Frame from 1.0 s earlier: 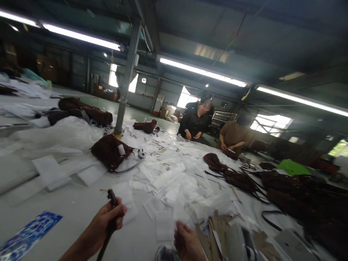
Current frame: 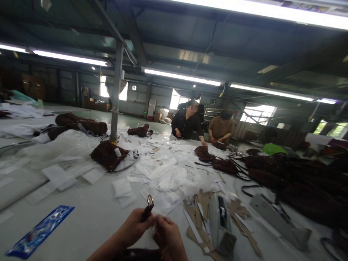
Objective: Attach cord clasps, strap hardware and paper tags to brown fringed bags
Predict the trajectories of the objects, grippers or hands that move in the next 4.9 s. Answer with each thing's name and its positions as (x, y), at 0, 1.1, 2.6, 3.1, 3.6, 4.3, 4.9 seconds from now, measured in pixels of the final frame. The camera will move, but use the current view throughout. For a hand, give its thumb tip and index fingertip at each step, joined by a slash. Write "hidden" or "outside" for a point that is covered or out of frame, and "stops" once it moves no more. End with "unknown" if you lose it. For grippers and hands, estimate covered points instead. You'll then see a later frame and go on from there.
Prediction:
brown bag strap with metal buckle: (147, 210) (149, 211) (151, 202) (147, 202) (143, 190) (143, 199) (136, 201)
translucent white protective sleeve: (157, 216) (163, 212) (157, 201) (154, 196) (148, 185) (148, 192) (139, 193)
left hand: (157, 213)/(150, 221) (154, 210)/(154, 207) (153, 204)/(155, 196) (146, 209)/(152, 197) (144, 189)/(145, 194) (146, 198)/(146, 202) (133, 205)/(135, 187)

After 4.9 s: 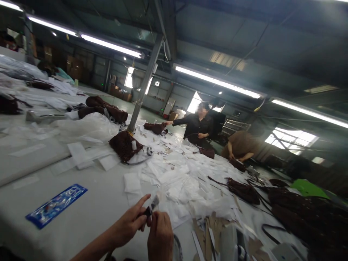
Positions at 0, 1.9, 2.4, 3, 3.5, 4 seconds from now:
brown bag strap with metal buckle: (149, 211) (129, 222) (122, 235) (122, 240) (126, 239) (128, 231)
translucent white protective sleeve: (154, 203) (134, 212) (128, 223) (130, 231) (134, 230) (135, 223)
left hand: (147, 215)/(149, 193) (128, 231)/(130, 234) (115, 248)/(116, 253) (110, 244)/(115, 243) (115, 239)/(112, 259) (114, 237)/(110, 246)

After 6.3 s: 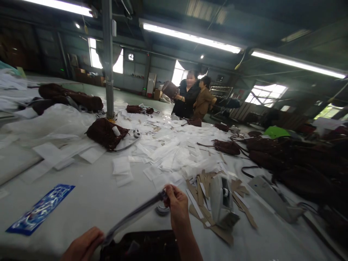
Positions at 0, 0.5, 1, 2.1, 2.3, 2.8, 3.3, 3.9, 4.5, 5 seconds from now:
brown bag strap with metal buckle: (136, 213) (146, 215) (163, 214) (153, 211) (150, 208) (146, 211) (147, 213) (146, 218) (146, 221) (146, 228)
translucent white protective sleeve: (139, 211) (147, 213) (163, 214) (153, 211) (150, 208) (146, 211) (147, 213) (146, 218) (146, 221) (146, 228)
left hand: (107, 234)/(100, 247) (123, 232)/(128, 220) (158, 214)/(154, 224) (149, 213)/(142, 225) (146, 208)/(140, 219) (141, 204)/(137, 216) (145, 206)/(144, 211) (147, 216)/(150, 218) (146, 220)/(148, 226) (145, 224)/(139, 233)
right hand: (169, 183)/(167, 188) (176, 189)/(172, 192) (176, 199)/(173, 200) unknown

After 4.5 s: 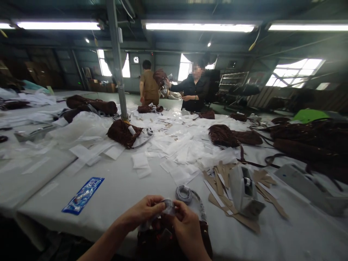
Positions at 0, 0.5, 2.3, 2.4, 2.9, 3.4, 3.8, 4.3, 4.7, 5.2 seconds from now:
brown bag strap with metal buckle: (168, 207) (169, 212) hidden hidden hidden (166, 210) (167, 206) (165, 208) (166, 204) (161, 204)
translucent white protective sleeve: (168, 207) (169, 212) hidden hidden hidden (166, 210) (167, 206) (165, 208) (166, 204) (161, 204)
left hand: (168, 204)/(170, 211) (168, 208)/(163, 216) unknown

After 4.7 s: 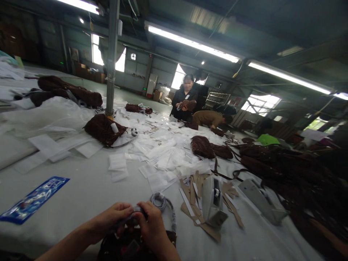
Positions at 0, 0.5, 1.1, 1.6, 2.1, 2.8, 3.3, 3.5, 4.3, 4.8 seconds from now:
brown bag strap with metal buckle: (136, 211) (131, 211) (132, 205) (131, 208) (135, 208) (132, 207) (137, 208) (138, 212) (140, 214) (142, 215)
translucent white protective sleeve: (136, 211) (131, 211) (132, 205) (131, 208) (135, 208) (132, 207) (137, 208) (138, 212) (140, 214) (142, 215)
brown paper tag strip: hidden hidden (192, 185) (143, 206) (140, 217) (134, 216) (137, 219) (139, 222) (142, 224) (141, 208)
left hand: (136, 206)/(135, 219) (134, 199)/(132, 212) (132, 195)/(130, 207) (132, 196)/(133, 209) (133, 202)/(132, 210) (132, 206)/(128, 214) (135, 211)/(129, 218) (137, 217)/(133, 221) (137, 220)/(136, 222) (135, 226)/(139, 224)
right hand: (137, 213)/(135, 208) (170, 196)/(169, 194) (189, 191)/(186, 194) (143, 209)/(141, 210) (142, 216)/(136, 220) (134, 211)/(128, 216) (140, 212)/(136, 210) (141, 207)/(137, 211) (143, 213)/(139, 216) (144, 212)/(139, 213)

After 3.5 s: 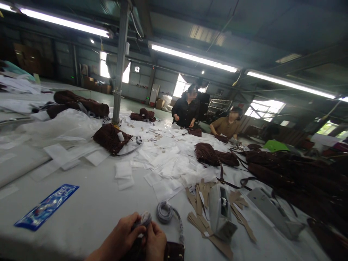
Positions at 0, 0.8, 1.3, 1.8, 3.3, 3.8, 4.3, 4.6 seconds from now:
brown paper tag strip: (146, 231) (148, 234) (147, 216) (148, 213) (146, 228) (146, 233) (145, 239) (144, 242)
left hand: (144, 226)/(140, 230) (144, 229)/(143, 231) (143, 235)/(147, 233) (144, 235)/(151, 229) (145, 225)/(146, 225) unknown
right hand: (148, 215)/(143, 220) (150, 221)/(145, 226) (151, 221)/(145, 222) (153, 226)/(146, 230) (151, 218)/(150, 210) unknown

